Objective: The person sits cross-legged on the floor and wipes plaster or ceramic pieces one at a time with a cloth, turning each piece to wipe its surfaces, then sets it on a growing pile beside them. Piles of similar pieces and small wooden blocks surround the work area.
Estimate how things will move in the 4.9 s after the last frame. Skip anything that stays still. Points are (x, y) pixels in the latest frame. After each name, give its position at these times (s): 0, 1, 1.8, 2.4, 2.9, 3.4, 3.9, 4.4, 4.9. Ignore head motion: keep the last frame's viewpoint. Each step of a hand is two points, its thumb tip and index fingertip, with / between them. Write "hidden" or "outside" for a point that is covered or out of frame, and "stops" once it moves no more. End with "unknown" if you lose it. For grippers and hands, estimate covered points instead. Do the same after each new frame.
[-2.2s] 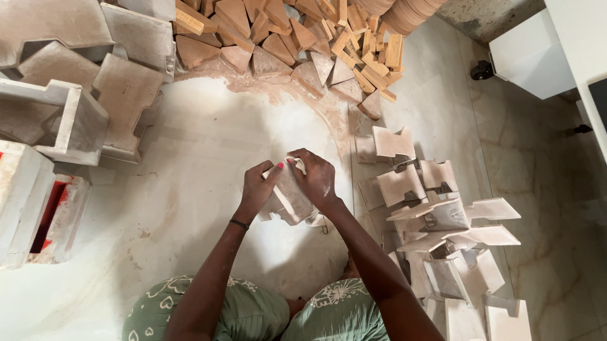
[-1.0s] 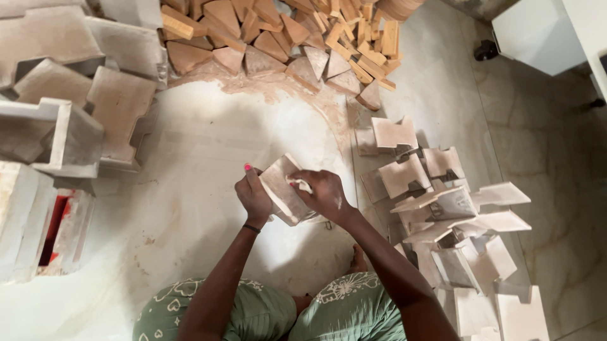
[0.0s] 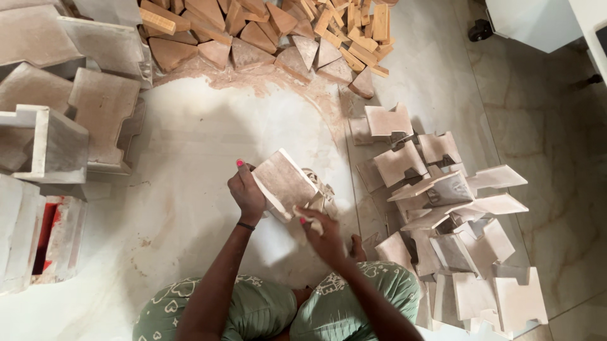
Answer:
U-shaped dusty pinkish-white piece: (284, 185) (281, 185) (286, 185) (290, 190) (285, 194) (285, 195) (278, 204) (276, 202) (280, 196)
cream wiping cloth: (316, 197) (291, 197) (305, 212) (299, 222) (289, 208) (344, 212) (290, 175) (285, 183) (287, 183)
left hand: (239, 157)/(259, 173) (253, 146)/(264, 169) (243, 152)/(262, 171) (251, 155)/(268, 172) (252, 158)/(265, 179) (247, 156)/(258, 180) (253, 155)/(263, 177) (249, 156)/(265, 172) (254, 157)/(265, 178)
right hand: (303, 223)/(299, 208) (278, 175)/(276, 166) (292, 216)/(289, 206) (292, 224)/(288, 212) (285, 186)/(286, 179) (413, 218)/(386, 194) (292, 235)/(298, 197) (290, 227)/(285, 202) (290, 222)/(283, 200)

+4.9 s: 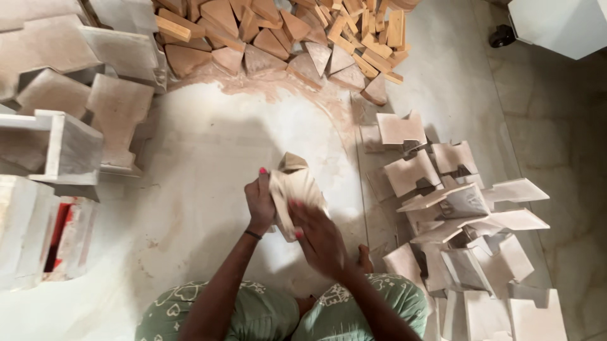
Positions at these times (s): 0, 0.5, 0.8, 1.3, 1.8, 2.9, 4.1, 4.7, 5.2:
U-shaped dusty pinkish-white piece: (287, 204) (290, 205) (276, 201) (269, 202) (279, 213) (290, 205) (291, 186) (299, 220) (303, 223)
cream wiping cloth: (295, 191) (298, 194) (337, 218) (309, 197) (318, 199) (319, 180) (309, 191) (298, 268) (306, 264)
left hand: (263, 163)/(274, 185) (264, 166)/(278, 187) (243, 154)/(255, 175) (261, 160)/(282, 168) (258, 156)/(263, 185) (249, 159)/(262, 188) (283, 168)/(288, 162) (303, 183)/(282, 174) (308, 213)/(284, 181)
right hand: (296, 231)/(290, 208) (299, 232)/(294, 215) (389, 223)/(363, 219) (309, 190)/(310, 180) (305, 193)/(317, 170) (309, 175)/(323, 161) (291, 232)/(296, 206) (256, 233)/(259, 207) (243, 270)/(259, 230)

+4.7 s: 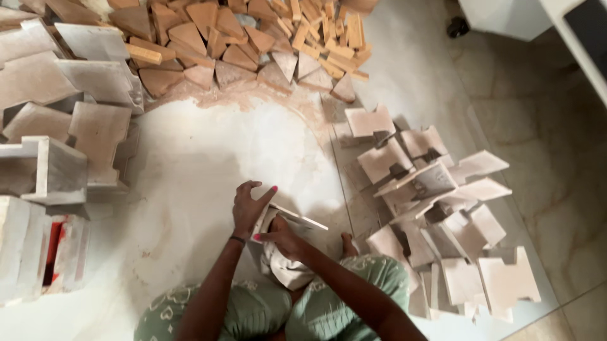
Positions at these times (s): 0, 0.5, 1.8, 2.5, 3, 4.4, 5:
U-shaped dusty pinkish-white piece: (283, 216) (286, 217) (257, 204) (250, 208) (263, 232) (255, 201) (257, 209)
cream wiping cloth: (286, 260) (295, 257) (277, 249) (237, 241) (220, 304) (307, 185) (260, 266)
left hand: (282, 181)/(261, 175) (289, 207)/(264, 181) (258, 194)/(237, 185) (256, 191)/(233, 168) (278, 224)/(253, 183) (243, 182)/(223, 166) (268, 197)/(227, 166)
right hand: (243, 232)/(244, 209) (235, 270)/(248, 231) (260, 239)/(256, 219) (255, 225)/(261, 228) (237, 292)/(235, 285) (305, 195)/(306, 177) (251, 250)/(244, 233)

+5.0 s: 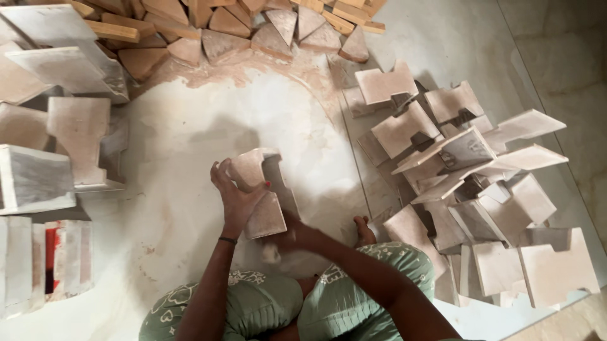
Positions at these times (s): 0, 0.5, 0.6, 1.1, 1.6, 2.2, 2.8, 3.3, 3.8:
U-shaped dusty pinkish-white piece: (263, 192) (272, 184) (273, 188) (281, 201) (187, 137) (15, 42) outside outside (50, 77)
cream wiping cloth: (272, 250) (280, 183) (277, 178) (294, 169) (329, 133) (315, 140) (319, 143) (314, 146) (312, 144)
left hand: (274, 178)/(225, 148) (277, 173)/(228, 157) (279, 175)/(226, 157) (294, 190)/(239, 167) (179, 150)/(145, 155) outside outside outside (39, 22)/outside
right hand: (261, 234)/(253, 217) (270, 187)/(271, 169) (269, 185)/(270, 163) (297, 155)/(275, 157) (353, 139)/(337, 128) (332, 135)/(317, 120) (343, 138)/(325, 125) (337, 141)/(321, 131) (329, 135)/(313, 123)

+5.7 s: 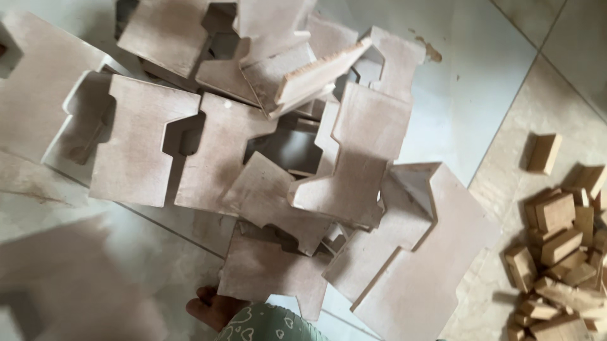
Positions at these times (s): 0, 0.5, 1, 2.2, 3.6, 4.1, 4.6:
cream wiping cloth: hidden hidden hidden (40, 313) outside outside outside
left hand: (129, 285)/(125, 283) (220, 288)/(215, 290) (213, 281)/(213, 276) outside outside/(68, 334) outside outside

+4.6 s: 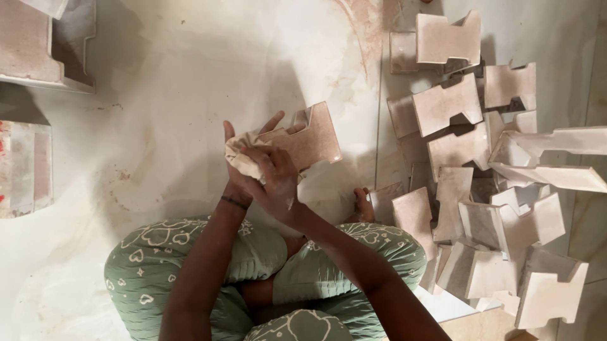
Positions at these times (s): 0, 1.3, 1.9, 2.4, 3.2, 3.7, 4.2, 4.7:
cream wiping cloth: (247, 154) (244, 155) (282, 132) (268, 141) (287, 124) (275, 128) (259, 143) (247, 152)
left hand: (221, 118)/(286, 110) (220, 118)/(285, 110) (222, 118)/(292, 111) (219, 115)/(287, 104) (208, 112)/(263, 99) (210, 113)/(262, 100) (207, 113)/(259, 99) (205, 113)/(258, 99)
right hand: (243, 176)/(246, 150) (256, 167)/(256, 148) (294, 136)/(293, 116) (264, 153)/(275, 128) (274, 137)/(291, 117) (273, 142)/(279, 121) (257, 154)/(264, 133) (245, 161)/(252, 140)

